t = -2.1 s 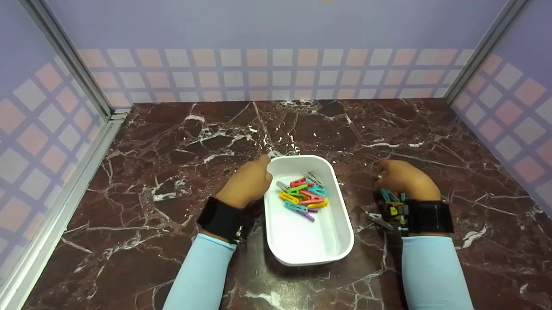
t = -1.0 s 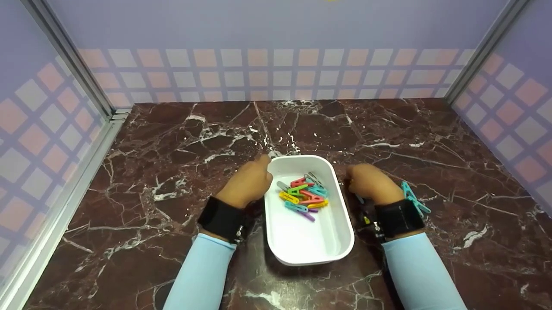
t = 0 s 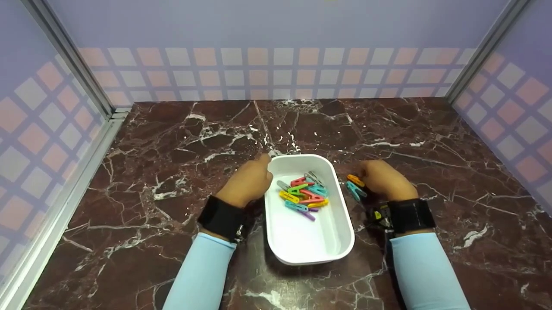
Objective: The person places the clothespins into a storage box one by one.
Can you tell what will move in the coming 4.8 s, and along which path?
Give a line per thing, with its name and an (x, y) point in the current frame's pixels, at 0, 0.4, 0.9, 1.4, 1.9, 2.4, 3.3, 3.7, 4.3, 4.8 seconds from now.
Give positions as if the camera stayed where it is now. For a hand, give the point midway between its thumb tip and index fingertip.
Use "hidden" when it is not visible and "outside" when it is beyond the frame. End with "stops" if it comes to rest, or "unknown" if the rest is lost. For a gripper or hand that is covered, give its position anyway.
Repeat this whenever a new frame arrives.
orange clothespin: (355, 180) (354, 179) (355, 178) (357, 176) (356, 170) (353, 163) (313, 177) (304, 180) (312, 186) (320, 186)
right hand: (357, 177) (356, 176) (353, 176) (351, 174) (355, 170) (348, 163) (309, 177) (301, 180) (307, 183) (318, 172)

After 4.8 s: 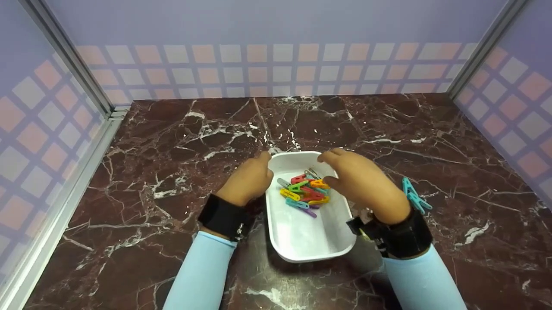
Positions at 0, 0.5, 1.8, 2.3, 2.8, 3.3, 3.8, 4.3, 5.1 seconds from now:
teal clothespin: (355, 188) (355, 188) (346, 170) (335, 171) (312, 174) (307, 177) (309, 181) (307, 188) (308, 188)
right hand: (318, 169) (351, 177) (347, 172) (333, 170) (310, 175) (305, 177) (308, 180) (309, 182) (332, 159)

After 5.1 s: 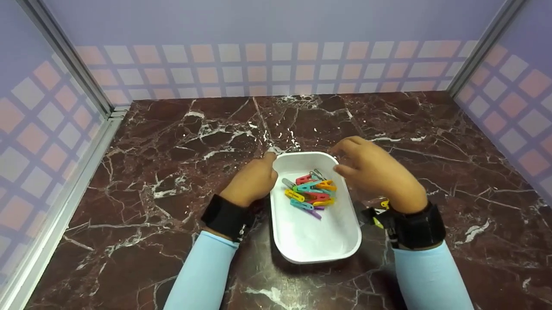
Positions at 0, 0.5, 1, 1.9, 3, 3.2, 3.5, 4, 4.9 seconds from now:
teal clothespin: (408, 187) (408, 187) (408, 193) (373, 174) (358, 177) (358, 178) (356, 175) (358, 165) (311, 180)
right hand: (331, 158) (381, 162) (399, 178) (368, 170) (355, 176) (359, 180) (356, 177) (357, 167) (313, 183)

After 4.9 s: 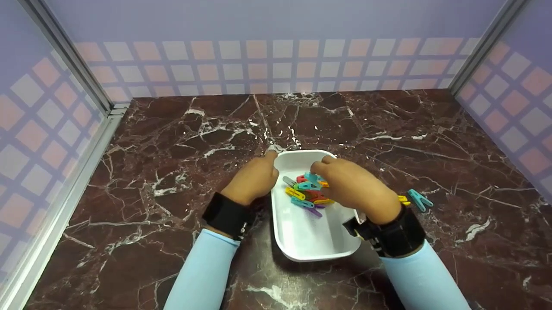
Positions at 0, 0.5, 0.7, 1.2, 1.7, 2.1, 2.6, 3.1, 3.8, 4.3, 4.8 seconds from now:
teal clothespin: (312, 178) (303, 189) (304, 191) (307, 190) stops
yellow clothespin: (402, 198) (402, 198) (402, 198) (402, 198) (402, 198) (402, 198) (386, 193) (384, 189) (381, 176) (352, 168) (325, 168)
right hand: (314, 181) (307, 190) (305, 190) (307, 184) (365, 172) (389, 195) (388, 188) (381, 190) (378, 177) (350, 170) (322, 169)

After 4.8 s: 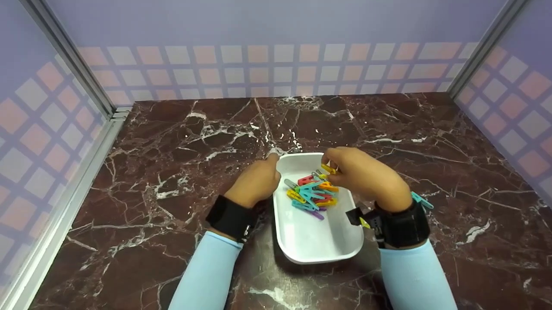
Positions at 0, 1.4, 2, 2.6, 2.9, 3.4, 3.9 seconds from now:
yellow clothespin: (327, 171) (314, 182) (318, 188) stops
right hand: (323, 172) (310, 180) (308, 175) (333, 164) (365, 167) (407, 183) (414, 197)

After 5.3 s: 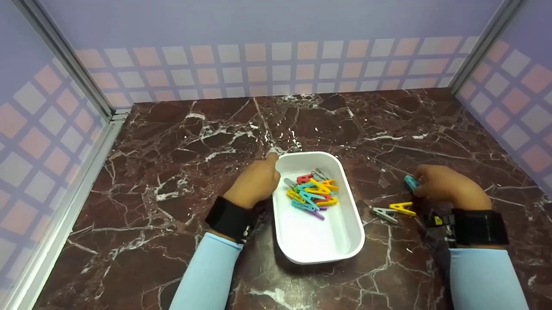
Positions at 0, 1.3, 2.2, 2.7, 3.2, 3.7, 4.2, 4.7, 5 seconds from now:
teal clothespin: (411, 183) (327, 176) (312, 182) (311, 193) stops
yellow clothespin: (402, 208) (402, 208) (402, 208) (402, 208) (402, 208) (402, 208) (402, 208) (398, 201) (396, 191)
right hand: (410, 185) (328, 176) (311, 181) (306, 171) (310, 166) (349, 160) (389, 193) (395, 199) (395, 194)

